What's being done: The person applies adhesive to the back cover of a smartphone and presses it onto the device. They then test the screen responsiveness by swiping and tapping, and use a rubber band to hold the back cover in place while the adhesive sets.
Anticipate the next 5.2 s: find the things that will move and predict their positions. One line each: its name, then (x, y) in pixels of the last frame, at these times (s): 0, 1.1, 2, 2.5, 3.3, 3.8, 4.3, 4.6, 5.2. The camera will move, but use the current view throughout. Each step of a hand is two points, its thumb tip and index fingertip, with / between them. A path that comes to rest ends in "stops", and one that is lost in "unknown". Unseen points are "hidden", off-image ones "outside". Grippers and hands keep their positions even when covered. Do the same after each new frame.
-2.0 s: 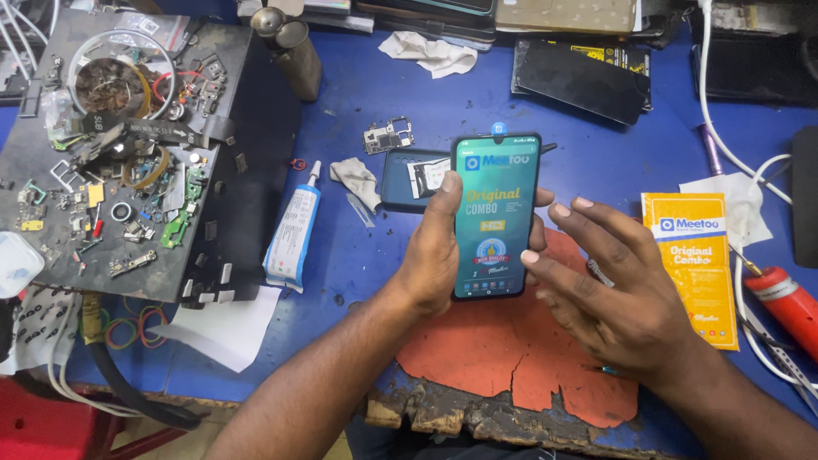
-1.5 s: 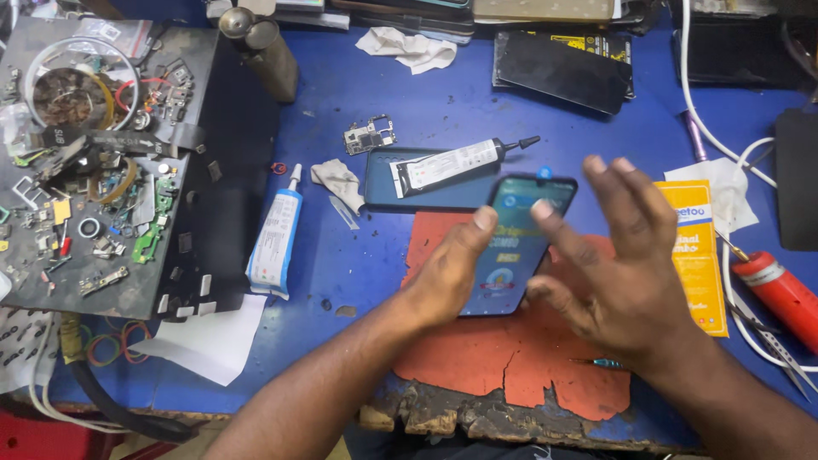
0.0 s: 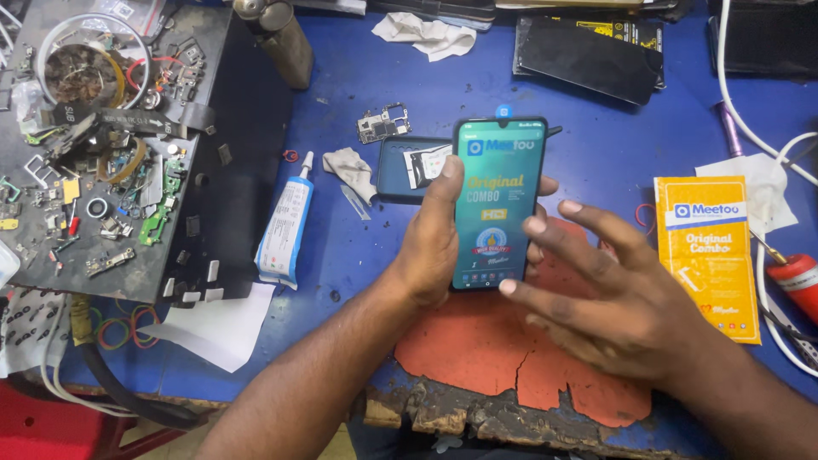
smartphone with teal screen: (497, 204) (508, 214) (493, 203) (488, 200) (473, 194) (471, 191) (472, 191) (472, 192) (478, 195)
left hand: (447, 153)/(543, 183) (460, 161)/(550, 185) (439, 164)/(530, 171) (430, 160)/(527, 169) (412, 150)/(523, 162) (409, 148)/(519, 156) (410, 149)/(523, 157) (410, 150)/(519, 157) (423, 151)/(525, 165)
right hand: (540, 321)/(509, 290) (540, 300)/(523, 254) (510, 295)/(505, 238) (499, 309)/(485, 254) (525, 293)/(508, 255) (520, 309)/(495, 279) (529, 296)/(505, 265) (520, 307)/(493, 278) (506, 319)/(470, 283)

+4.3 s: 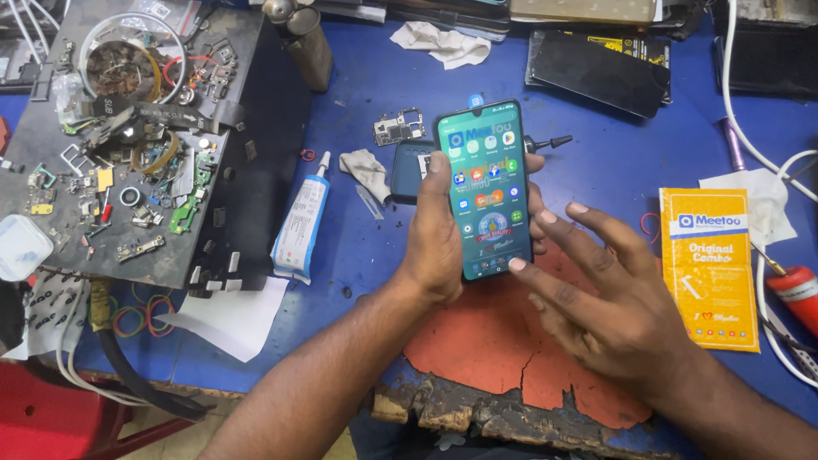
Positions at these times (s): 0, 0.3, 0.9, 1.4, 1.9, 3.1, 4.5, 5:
smartphone with teal screen: (486, 190) (485, 191) (491, 195) (491, 194) (490, 193) (506, 205) (482, 197) (513, 198)
left hand: (427, 148)/(535, 159) (427, 149)/(531, 160) (439, 151)/(537, 167) (438, 153)/(539, 168) (434, 152)/(535, 162) (451, 165)/(546, 173) (441, 159)/(530, 168) (515, 180)/(540, 166)
right hand: (538, 295)/(516, 262) (529, 305)/(504, 275) (515, 318)/(481, 280) (515, 320)/(481, 282) (511, 321)/(481, 281) (554, 250)/(546, 211) (503, 320)/(475, 287) (513, 295)/(486, 285)

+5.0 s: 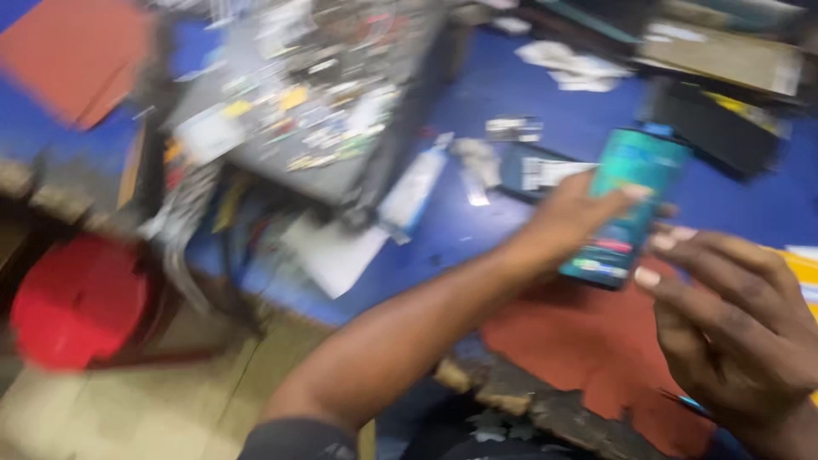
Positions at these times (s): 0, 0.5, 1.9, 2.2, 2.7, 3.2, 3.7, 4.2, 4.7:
smartphone with teal screen: (626, 208) (622, 206) (655, 264) (682, 265) (658, 261) (693, 267) (670, 252) (631, 263) (653, 296)
red rubber band: hidden hidden (789, 233) (759, 241) (696, 273) (726, 288) (654, 251) (627, 226) (650, 260)
yellow-green rubber band: hidden hidden hidden hidden hidden hidden hidden outside (700, 247)
left hand: (639, 190)/(657, 186) (637, 192)/(637, 195) (682, 263)/(704, 240) (680, 284)/(718, 251) (683, 264)/(691, 254) (719, 282)/(743, 255) (682, 266)/(701, 241) (669, 248)/(675, 243) (697, 283)/(712, 246)
right hand: (649, 275)/(636, 257) (255, 283)/(264, 282) outside/(816, 251) (761, 298)/(763, 210) (760, 286)/(783, 308) outside (749, 259)/(758, 229) outside (723, 264)/(729, 257)

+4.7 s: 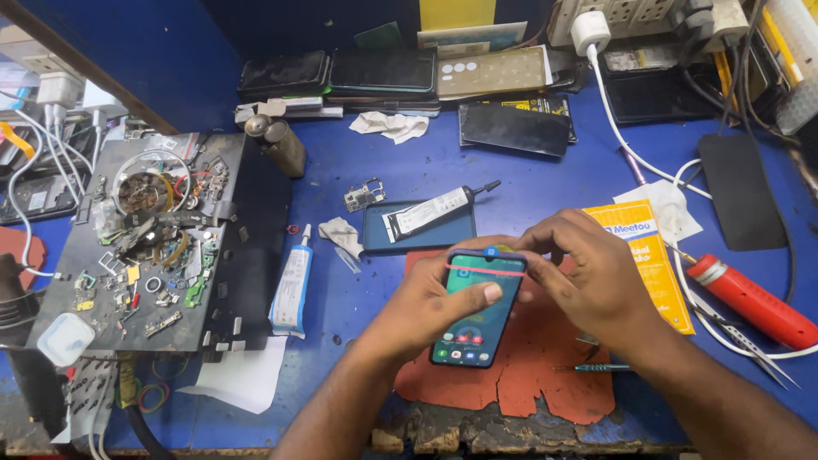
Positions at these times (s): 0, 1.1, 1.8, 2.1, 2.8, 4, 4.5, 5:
smartphone with teal screen: (478, 309) (488, 271) (450, 285) (494, 279) (472, 309) (486, 326) (464, 224) (470, 174)
red rubber band: (486, 270) hidden hidden hidden (461, 376) (460, 385) (428, 180) (468, 106)
yellow-green rubber band: (506, 248) (526, 261) (545, 239) (542, 225) (481, 255) (504, 277) (507, 262) (473, 234)
left hand: (498, 288)/(511, 245) (456, 288)/(457, 255) (468, 265)/(478, 250) (502, 289)/(509, 259) (434, 238)/(500, 224) (448, 239)/(516, 230) (345, 202)/(416, 169) (354, 193)/(392, 162)
right hand: (526, 256)/(531, 247) (540, 279)/(539, 262) (677, 196)/(671, 248) (556, 264)/(527, 210) (540, 267)/(534, 250) (537, 249)/(518, 223) (514, 266)/(493, 220) (489, 180)/(470, 162)

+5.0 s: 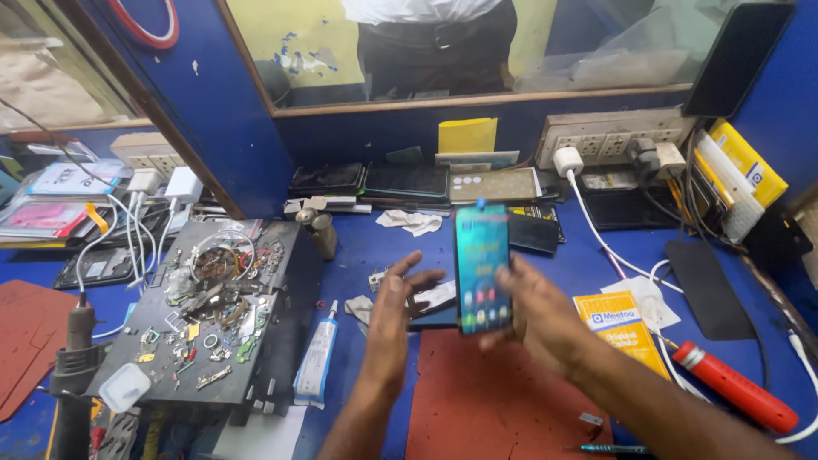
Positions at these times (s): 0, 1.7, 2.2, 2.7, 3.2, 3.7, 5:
white glue tube with black nozzle: (437, 296) (446, 285) (443, 298) (378, 256) (355, 251) (366, 251) (366, 251)
small phone circuit board: (380, 279) (380, 279) (380, 279) (380, 281) (381, 284) (444, 286) (493, 406)
purple toothbrush: (572, 394) (572, 394) (572, 394) (572, 394) (572, 394) (572, 394) (617, 433)
left hand: (391, 279)/(419, 256) (440, 321)/(431, 274) (438, 318)/(424, 273) (370, 284)/(361, 251) (347, 278)/(335, 246) (367, 271)/(372, 253) (469, 424)/(513, 374)
right hand: (499, 275)/(482, 259) outside (393, 162)/(383, 148) (422, 239)/(412, 230) (391, 284)/(386, 268) (454, 287)/(451, 276) (607, 459)/(594, 412)

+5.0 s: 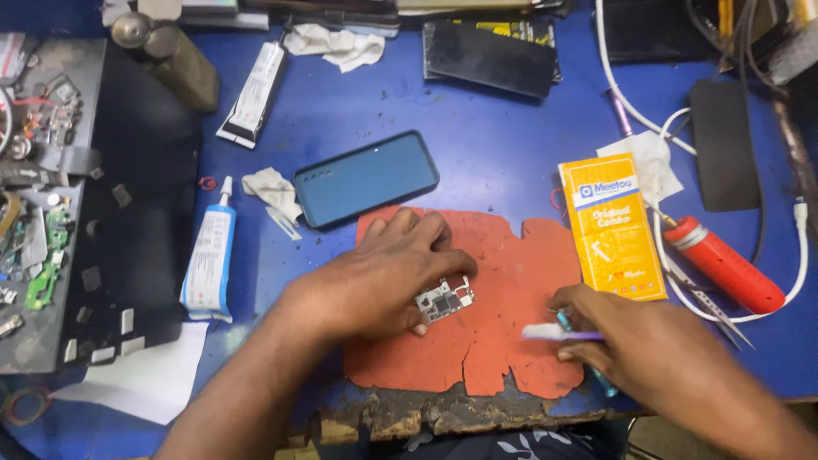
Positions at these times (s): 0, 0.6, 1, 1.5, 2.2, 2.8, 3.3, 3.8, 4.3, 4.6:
small phone circuit board: (444, 299) (462, 293) (462, 293) (461, 287) (461, 295) (452, 291) (451, 292) (456, 290) stops
purple toothbrush: (591, 336) (603, 240) (487, 302) (509, 255) (519, 245) (491, 272) (493, 272) (502, 265) (511, 260) (509, 261)
small teal screwdriver: (589, 358) (616, 333) (616, 333) (616, 333) (616, 333) hidden hidden hidden hidden hidden
yellow Meetoo packet: (612, 229) (602, 194) stops
left hand: (414, 332)/(471, 272) (444, 336)/(475, 266) (436, 307)/(472, 267) (437, 298)/(474, 259) (443, 273)/(470, 259) (435, 270)/(471, 259) (430, 273)/(470, 263) (432, 274)/(470, 263) stops
right hand: (569, 354)/(560, 302) (591, 238)/(574, 205) (516, 278)/(500, 270) (523, 277)/(509, 271) (531, 264)/(515, 261) (515, 285)/(486, 278) (517, 285)/(492, 279) (526, 283)/(500, 279) (534, 281)/(512, 275) (538, 279)/(510, 273)

